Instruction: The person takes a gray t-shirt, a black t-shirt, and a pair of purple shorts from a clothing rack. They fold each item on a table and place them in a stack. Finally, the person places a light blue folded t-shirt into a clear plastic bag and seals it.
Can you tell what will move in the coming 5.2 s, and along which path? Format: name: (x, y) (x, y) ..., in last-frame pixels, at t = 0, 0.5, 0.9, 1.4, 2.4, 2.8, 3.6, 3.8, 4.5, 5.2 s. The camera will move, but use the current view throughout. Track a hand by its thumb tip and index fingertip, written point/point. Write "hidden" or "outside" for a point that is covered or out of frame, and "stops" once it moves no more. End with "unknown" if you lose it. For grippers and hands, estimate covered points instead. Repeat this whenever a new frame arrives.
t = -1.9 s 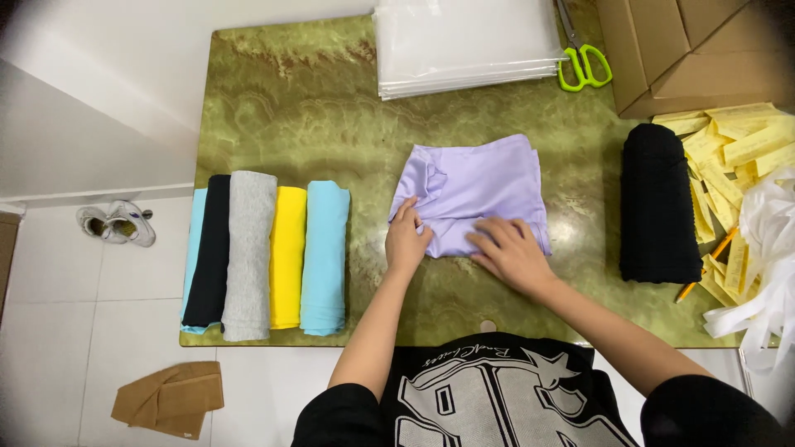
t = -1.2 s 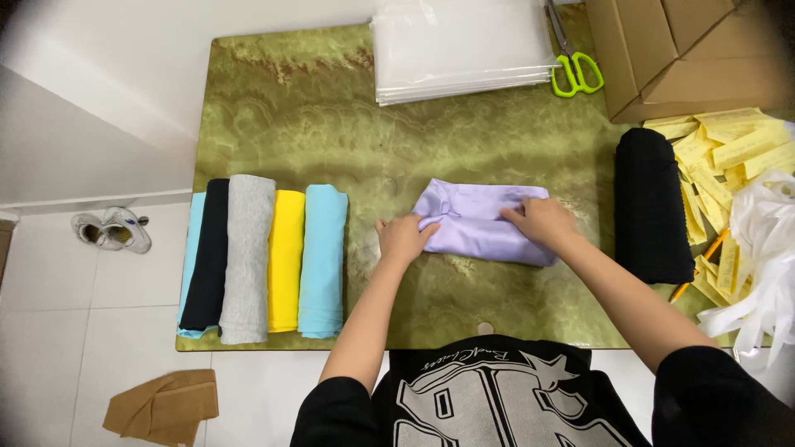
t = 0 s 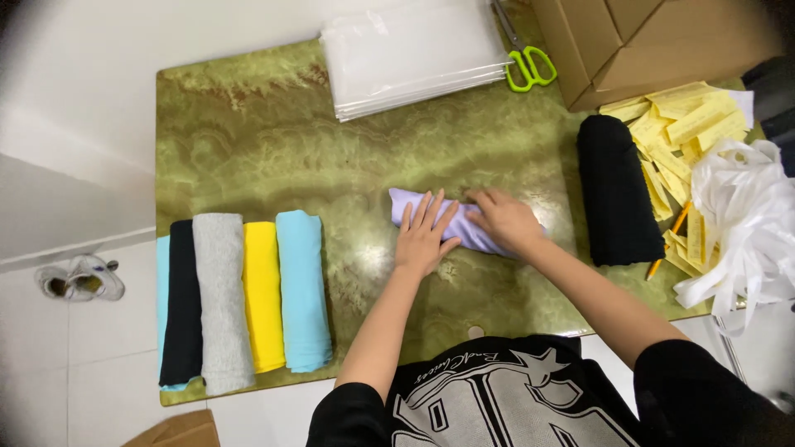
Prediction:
purple satin shorts: (462, 226) (546, 194) (559, 185) (569, 186) (573, 196) stops
rolled light blue t-shirt: (303, 291) (303, 291) (303, 291) (303, 291) (314, 268) (314, 276) (200, 288) (176, 300) (178, 309) (178, 309)
left hand: (461, 238)/(457, 202) (505, 235)/(512, 200) (506, 246)/(504, 214) (499, 248)/(496, 217) (318, 299)/(283, 292) (316, 327)/(273, 291) (176, 322)/(140, 299) (207, 269)/(169, 241) (428, 231)/(417, 197) (422, 162)/(387, 116)
right hand: (467, 218)/(468, 197) (540, 237)/(551, 201) (552, 227)/(564, 189) (530, 226)/(540, 186) (324, 267)/(333, 261) (282, 266)/(313, 257) (315, 224)/(319, 217) (387, 208)/(385, 197) (455, 217)/(459, 195) (461, 119)/(485, 90)

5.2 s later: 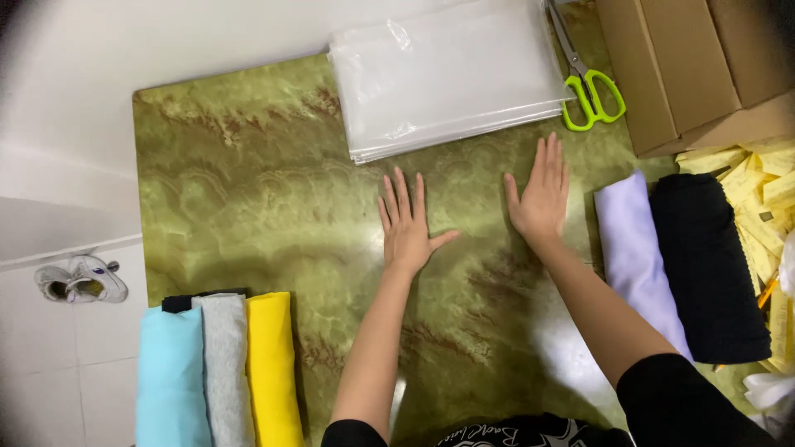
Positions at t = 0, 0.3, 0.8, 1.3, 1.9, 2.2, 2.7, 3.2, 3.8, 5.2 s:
clear plastic zip bag: (447, 77) (447, 84) (443, 84) (455, 120) (480, 235) (449, 208) (457, 288) (452, 275) (446, 273) (452, 287)
left hand: (459, 231)/(416, 174) (389, 145)/(348, 133) (372, 153)/(366, 153) (337, 193)/(335, 182) (233, 282)/(234, 284) (300, 256)/(293, 256) (380, 302)/(354, 284) (439, 300)/(433, 267) (412, 280)/(396, 252) (376, 419)/(359, 395)
right hand: (508, 173)/(542, 139) (540, 125)/(575, 104) (550, 112)/(557, 113) (584, 172)/(597, 175) (755, 205)/(759, 191) (596, 222)/(609, 201) (518, 303)/(521, 271) (443, 305)/(437, 275) (453, 258)/(447, 227) (464, 363)/(466, 326)

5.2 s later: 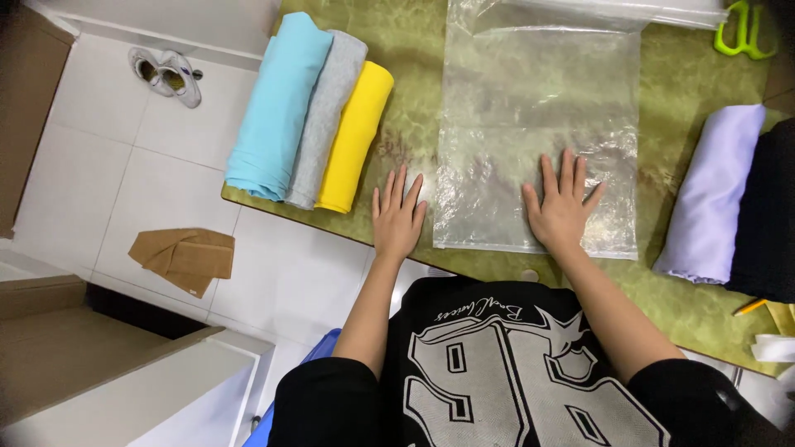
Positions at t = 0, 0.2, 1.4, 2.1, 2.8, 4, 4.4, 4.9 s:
clear plastic zip bag: (539, 130) (533, 118) (545, 100) (530, 83) (529, 116) (550, 110) (554, 113) (555, 136)
left hand: (425, 203)/(422, 175) (429, 218)/(422, 185) (475, 132)/(480, 140) (430, 100)/(436, 103) (545, 167)/(543, 158) (575, 196)/(572, 192) (580, 174)/(577, 170) (545, 127)/(539, 126)
right hand: (526, 184)/(542, 156) (522, 165)/(534, 135) (486, 134)/(485, 132) (646, 144)/(652, 143) (684, 142)/(669, 146) (628, 168)/(620, 168) (595, 184)/(594, 182) (541, 174)/(557, 140)

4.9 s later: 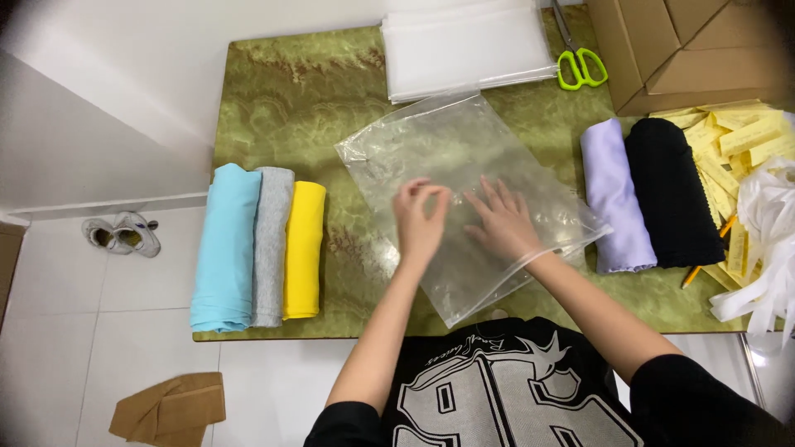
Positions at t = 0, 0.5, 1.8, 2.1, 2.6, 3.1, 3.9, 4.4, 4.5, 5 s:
rolled light blue t-shirt: (226, 248) (226, 248) (226, 248) (226, 248) (221, 244) (235, 229) (574, 194) (521, 219) (511, 230) (510, 252)
clear plastic zip bag: (462, 199) (473, 202) (449, 153) (453, 159) (454, 158) (456, 159) (455, 173) (448, 156) stops
left hand: (448, 197)/(445, 197) (401, 207)/(384, 186) (438, 223)/(422, 196) (447, 226)/(442, 187) (249, 210)/(214, 195) (250, 229)/(208, 216) (506, 231)/(494, 204) (438, 242)/(444, 237) (434, 240)/(441, 237) (429, 248)/(441, 212)
right hand: (466, 230)/(468, 199) (477, 251)/(476, 187) (452, 225)/(460, 172) (469, 242)/(480, 193) (468, 233)/(483, 180) (475, 255)/(466, 225) (550, 195)/(561, 183) (508, 250)/(513, 205) (501, 260)/(501, 217) (489, 243)/(499, 239)

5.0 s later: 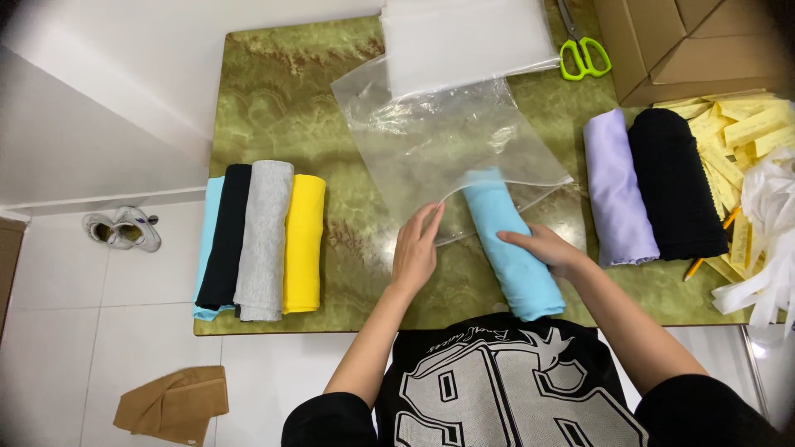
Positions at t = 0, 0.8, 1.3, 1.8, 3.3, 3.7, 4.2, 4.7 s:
rolled light blue t-shirt: (512, 246) (465, 178) (496, 201) (497, 200) (463, 120) (465, 148) (459, 143) (456, 118)
clear plastic zip bag: (445, 149) (448, 164) (484, 179) (485, 181) (483, 171) (490, 198) (490, 201) (484, 198)
left hand: (429, 242)/(442, 205) (418, 264)/(438, 238) (436, 287)/(400, 232) (446, 254)/(436, 257) (417, 181)/(423, 191) (420, 221)/(424, 227) (416, 227)/(422, 230) (400, 217)/(414, 222)
right hand: (490, 237)/(500, 233) (466, 179)/(474, 203) (537, 226)/(554, 216) (482, 231)/(488, 222) (512, 186)/(528, 153) (473, 219)/(476, 185) (450, 202)/(438, 174) (479, 173)/(474, 141)

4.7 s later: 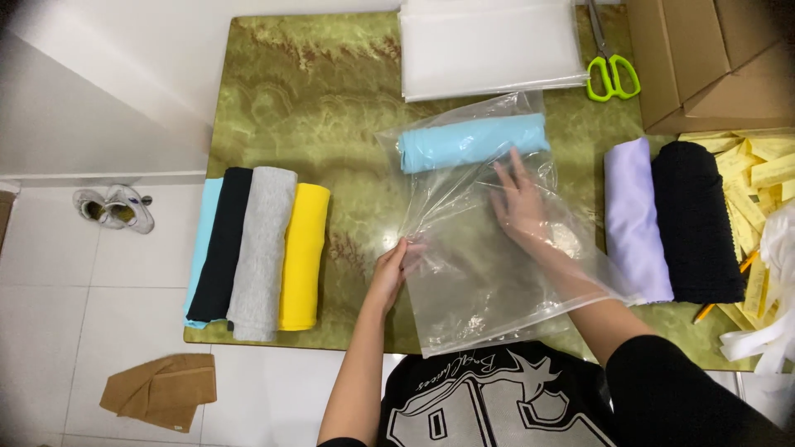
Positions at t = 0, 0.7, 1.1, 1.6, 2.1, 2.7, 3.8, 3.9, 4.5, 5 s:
rolled light blue t-shirt: (473, 142) (471, 131) (472, 142) (472, 142) (466, 144) (467, 135) (463, 120) stops
clear plastic zip bag: (494, 223) (502, 219) (488, 225) (483, 226) (487, 233) (478, 221) (466, 205) (465, 205) (468, 205) (470, 209)
left hand: (404, 236)/(418, 240) (417, 240)/(422, 242) (400, 231)/(409, 233) (409, 245)/(409, 249) (439, 200)/(418, 168) (444, 193)/(434, 161) (417, 189)/(404, 164) (433, 198)/(423, 174) (423, 252)/(419, 227) (519, 294)/(510, 259)
right hand: (491, 196)/(490, 163) (495, 187)/(495, 155) (477, 265)/(479, 237) (513, 365)/(488, 354) (503, 159)/(510, 128) (482, 177)/(487, 143) (508, 174)/(523, 153) (481, 189)/(494, 165) (557, 239)/(562, 218) (568, 277)/(551, 260)

